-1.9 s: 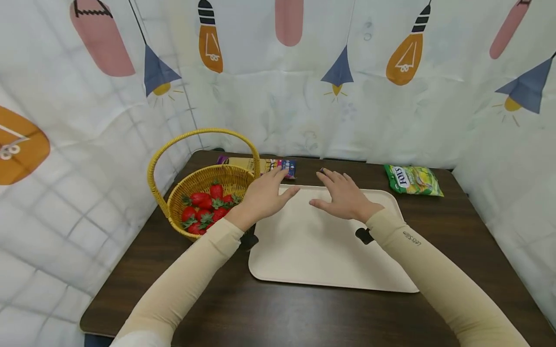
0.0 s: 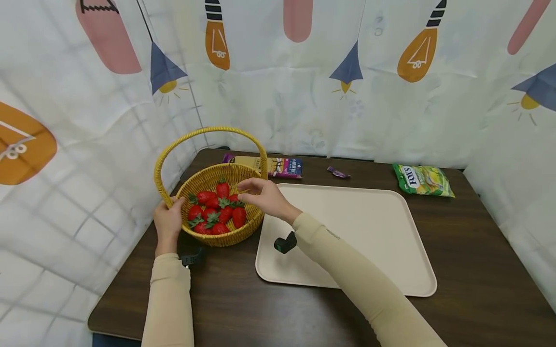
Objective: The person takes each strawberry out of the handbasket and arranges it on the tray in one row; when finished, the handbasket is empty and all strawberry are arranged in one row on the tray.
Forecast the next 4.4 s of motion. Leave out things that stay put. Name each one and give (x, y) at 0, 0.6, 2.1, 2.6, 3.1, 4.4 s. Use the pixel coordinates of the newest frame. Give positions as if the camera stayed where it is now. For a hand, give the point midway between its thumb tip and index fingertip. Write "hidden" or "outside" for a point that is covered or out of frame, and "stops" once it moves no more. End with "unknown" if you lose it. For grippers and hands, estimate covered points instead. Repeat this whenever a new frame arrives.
red strawberry: (239, 217) (239, 217) (235, 227) (231, 220) (244, 209) (288, 212)
right hand: (228, 193) (222, 208) (221, 231) (218, 218) (232, 207) (277, 206)

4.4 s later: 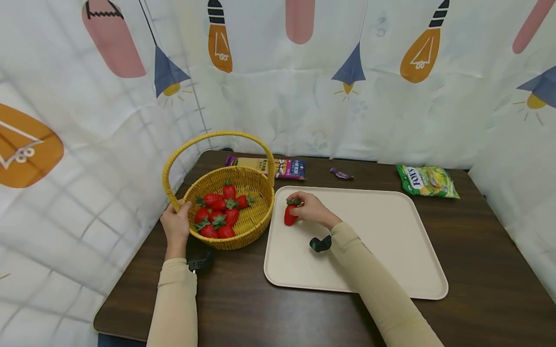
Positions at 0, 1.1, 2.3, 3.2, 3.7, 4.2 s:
red strawberry: (290, 214) (278, 213) stops
right hand: (280, 207) (274, 204) (239, 196) (216, 226) (214, 233) (216, 235)

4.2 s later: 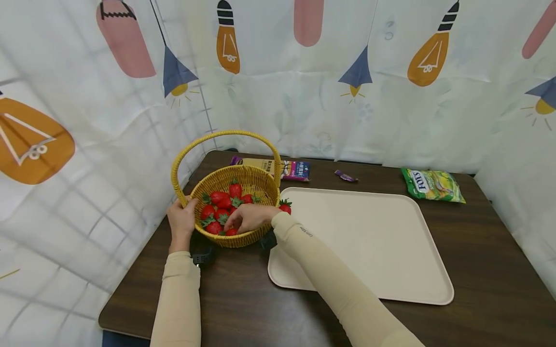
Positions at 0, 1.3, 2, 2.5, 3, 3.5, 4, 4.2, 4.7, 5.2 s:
red strawberry: (231, 231) (247, 211) (282, 210) (303, 208) (304, 211) (301, 213) (298, 214) stops
right hand: (221, 235) (233, 210) (272, 206) (293, 204) (295, 209) (293, 211) (292, 212) (292, 212) (298, 200) (260, 190)

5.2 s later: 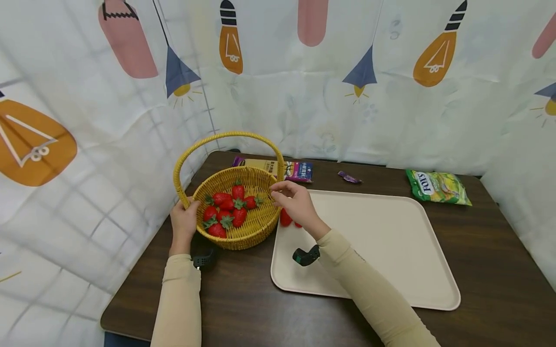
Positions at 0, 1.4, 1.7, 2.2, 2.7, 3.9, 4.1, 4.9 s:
right hand: (263, 192) (211, 224) (214, 221) (213, 224) (210, 227) (204, 233) (204, 234) (208, 237)

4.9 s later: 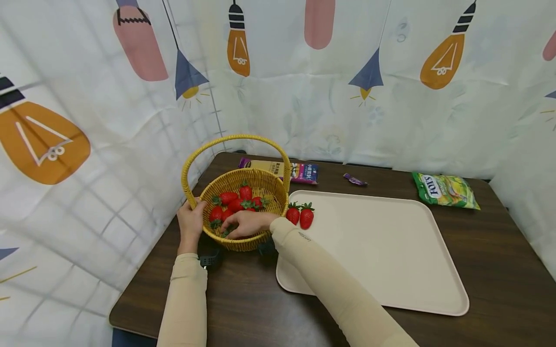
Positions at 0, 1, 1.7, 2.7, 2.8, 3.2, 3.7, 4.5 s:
red strawberry: (226, 230) (258, 214) (287, 208) (327, 213) (327, 213) (323, 219) stops
right hand: (214, 237) (239, 217) (274, 207) (317, 209) (317, 210) (314, 215) (312, 218) (316, 211)

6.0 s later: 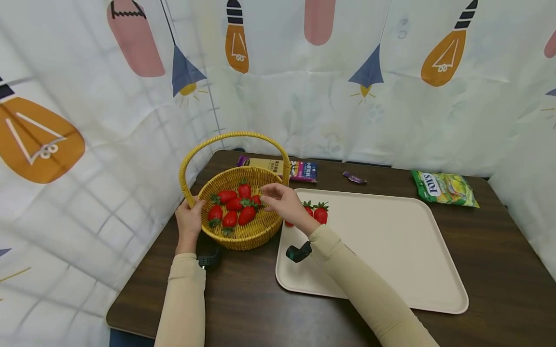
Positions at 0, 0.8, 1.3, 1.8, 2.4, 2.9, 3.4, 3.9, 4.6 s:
red strawberry: (247, 215) (247, 216) (243, 224) (243, 229) (242, 232) (239, 213) (246, 204) (256, 205) (296, 212)
right hand: (252, 195) (234, 204) (230, 216) (230, 229) (229, 237) (226, 215) (235, 199) (245, 200) (288, 205)

